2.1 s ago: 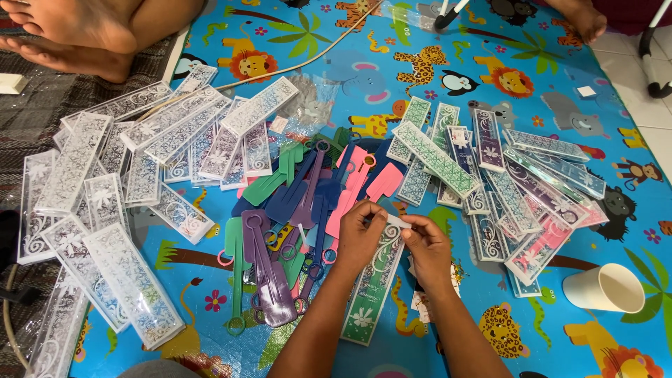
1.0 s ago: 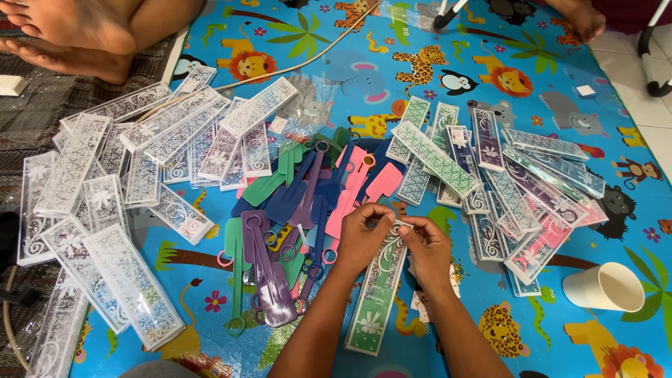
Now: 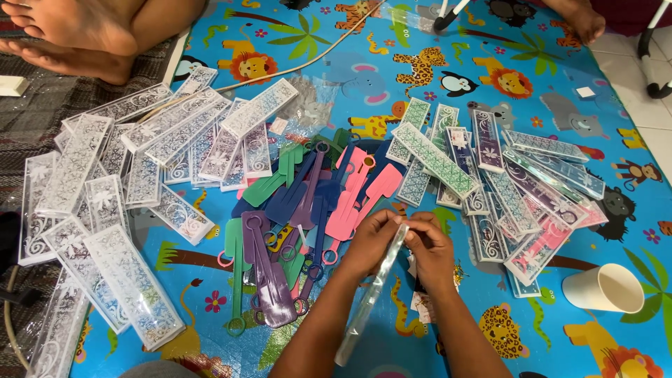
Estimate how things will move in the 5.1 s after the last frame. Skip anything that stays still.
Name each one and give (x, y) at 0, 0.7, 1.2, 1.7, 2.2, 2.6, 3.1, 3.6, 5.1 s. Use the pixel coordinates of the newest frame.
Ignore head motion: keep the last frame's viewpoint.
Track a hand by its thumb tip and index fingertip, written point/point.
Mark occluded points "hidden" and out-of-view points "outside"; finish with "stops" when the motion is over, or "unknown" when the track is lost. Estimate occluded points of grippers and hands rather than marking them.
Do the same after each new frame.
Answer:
clear patterned box with green fan: (373, 294) (370, 286) (362, 276) (365, 276) (368, 275) (376, 278) (379, 274) (377, 298) (391, 283)
small black printed card: hidden hidden (422, 275) (423, 249) (436, 251) (428, 223) (413, 225) (420, 222) (448, 212)
left hand: (401, 215)/(405, 224) (405, 222)/(409, 228) (383, 212)/(392, 217) (384, 212)/(392, 217) (385, 213)/(397, 215) (387, 216)/(405, 214) (378, 205)/(404, 208) (404, 226)/(413, 219) (412, 231)/(414, 236)
right hand: (408, 230)/(404, 221) (408, 226)/(407, 221) (419, 287)/(411, 254) (416, 258)/(414, 242) (431, 245)/(429, 241) (439, 219)/(441, 215) (424, 225)/(425, 221) (423, 224)/(421, 226) (454, 215)/(452, 216)

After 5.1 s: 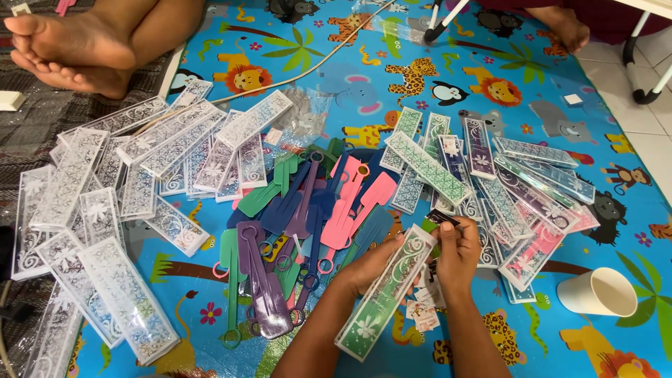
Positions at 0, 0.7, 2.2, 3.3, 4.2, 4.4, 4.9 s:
clear patterned box with green fan: (386, 292) (386, 306) (384, 309) (387, 311) (406, 282) (387, 253) (357, 219)
small black printed card: (442, 219) (434, 222) (439, 224) (439, 225) (450, 215) (451, 214) (445, 235)
left hand: (407, 238)/(409, 244) (414, 256)/(418, 265) (418, 260)/(428, 269) (426, 263)/(430, 270) (443, 285)/(438, 243) (430, 268)/(424, 231) (401, 231)/(400, 221)
right hand: (448, 222)/(446, 223) (443, 226)/(441, 225) (449, 229)/(443, 228) (447, 229)/(440, 229) (458, 221)/(449, 224) (457, 221)/(453, 220) (449, 237)/(438, 236)

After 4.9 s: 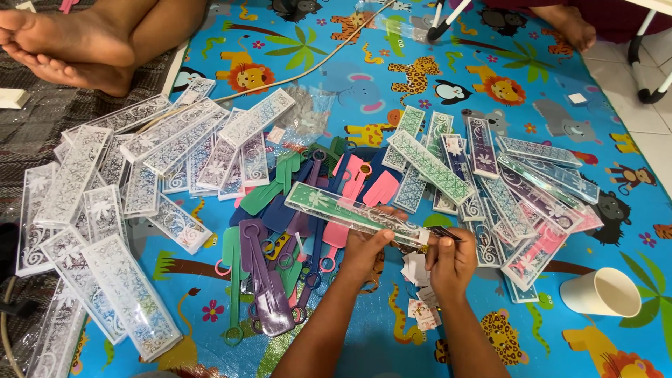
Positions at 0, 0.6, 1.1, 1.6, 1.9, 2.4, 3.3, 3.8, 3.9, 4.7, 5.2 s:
clear patterned box with green fan: (357, 216) (358, 218) (346, 213) (327, 214) (338, 219) (342, 220) (354, 218) (402, 217) (400, 219) (413, 218) (411, 222)
small black printed card: (445, 233) (446, 233) (455, 229) (420, 225) (420, 228) (401, 225) (383, 226) (420, 226) (417, 228) (405, 215) (402, 219)
left hand: (400, 228)/(399, 218) (409, 224)/(406, 225) (387, 226)/(381, 202) (367, 225)/(364, 197) (381, 236)/(377, 201) (384, 239)/(381, 201) (391, 242)/(393, 208) (336, 209)/(356, 190) (315, 198)/(332, 183) (336, 201)/(345, 191) (342, 203)/(347, 191)
right hand: (449, 235)/(438, 234) (452, 237)/(443, 235) (461, 232)/(453, 229) (427, 228)/(430, 219) (432, 228)/(431, 225) (430, 233)/(421, 223) (396, 249)/(392, 230) (426, 244)/(429, 235) (418, 247)/(425, 238) (434, 235)/(440, 231) (438, 236)/(443, 228)

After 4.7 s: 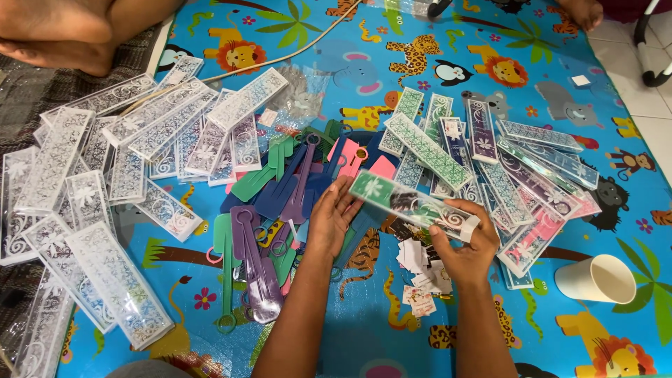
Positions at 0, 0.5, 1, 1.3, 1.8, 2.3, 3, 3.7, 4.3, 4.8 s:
clear patterned box with green fan: (414, 206) (412, 209) (393, 211) (386, 212) (404, 219) (390, 201) (415, 236) (444, 220) (431, 225) (427, 227)
small black printed card: (405, 203) (402, 206) (385, 206) (378, 206) (394, 213) (382, 197) (407, 210) (432, 223) (419, 231) (416, 232)
left hand: (334, 187)/(343, 177) (341, 190)/(345, 177) (359, 207)/(355, 174) (351, 200)/(354, 175) (364, 209)/(370, 181) (350, 201)/(351, 182) (352, 202)/(380, 185) (364, 208)/(389, 186) stops
right hand: (435, 223)/(441, 219) (439, 225)/(445, 216) (423, 238)/(430, 221) (405, 244)/(418, 227) (421, 255)/(447, 232) (384, 264)/(432, 231) (407, 246)/(401, 228) (437, 238)/(445, 197) (426, 237)/(417, 213) (421, 238)/(411, 217)

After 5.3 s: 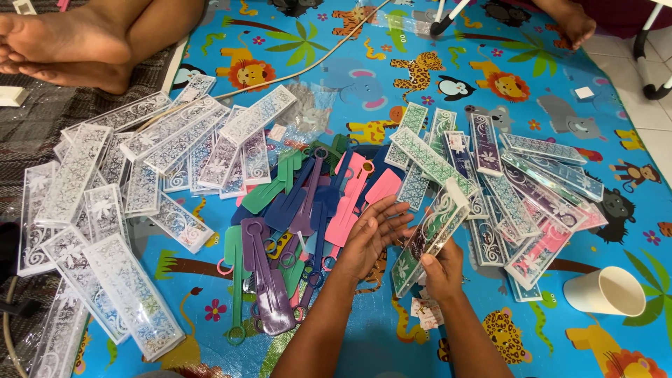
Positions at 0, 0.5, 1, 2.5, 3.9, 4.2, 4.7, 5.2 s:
clear patterned box with green fan: (429, 239) (429, 241) (430, 241) (430, 243) (427, 243) (398, 246) (384, 260) (386, 281)
small black printed card: (420, 245) (419, 246) (420, 246) (422, 248) (420, 248) (397, 248) (384, 258) (386, 280)
left hand: (373, 220)/(394, 197) (375, 220)/(395, 198) (375, 220)/(395, 198) (376, 221)/(395, 199) (380, 221)/(399, 201) (398, 227)/(388, 195) (376, 220)/(368, 188) (399, 241)/(404, 213)
right hand: (425, 251)/(414, 230) (423, 251)/(411, 229) (425, 254)/(415, 228) (429, 254)/(415, 231) (431, 241)/(410, 234) (411, 242)/(394, 222) (397, 257)/(407, 211) (417, 235)/(422, 226)

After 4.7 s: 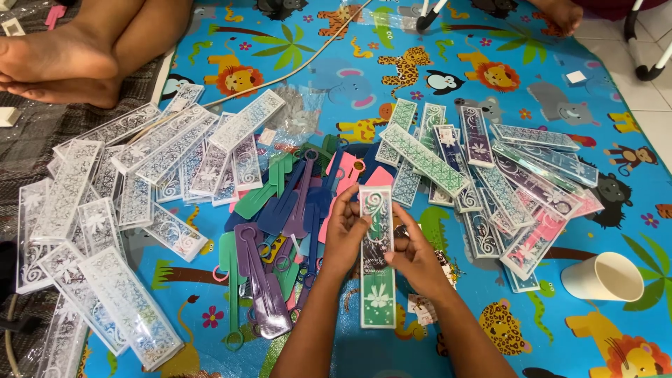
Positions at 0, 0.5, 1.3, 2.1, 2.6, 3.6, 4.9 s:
clear patterned box with green fan: (377, 257) (379, 279) (380, 283) (379, 293) (380, 295) (386, 300) (391, 302)
small black printed card: (376, 255) (379, 278) (381, 282) (379, 291) (380, 293) (387, 296) (392, 295)
left hand: (367, 218)/(357, 185) (390, 237)/(394, 209) (389, 242)/(398, 216) (383, 224)/(384, 228) (380, 223)/(381, 229) (384, 219)/(381, 228) (389, 220)/(390, 225)
right hand: (389, 253)/(398, 206) (409, 230)/(414, 221) (407, 228)/(412, 224) (402, 234)/(403, 226) (402, 234)/(401, 227) (403, 227)/(407, 222) (398, 226)/(392, 224)

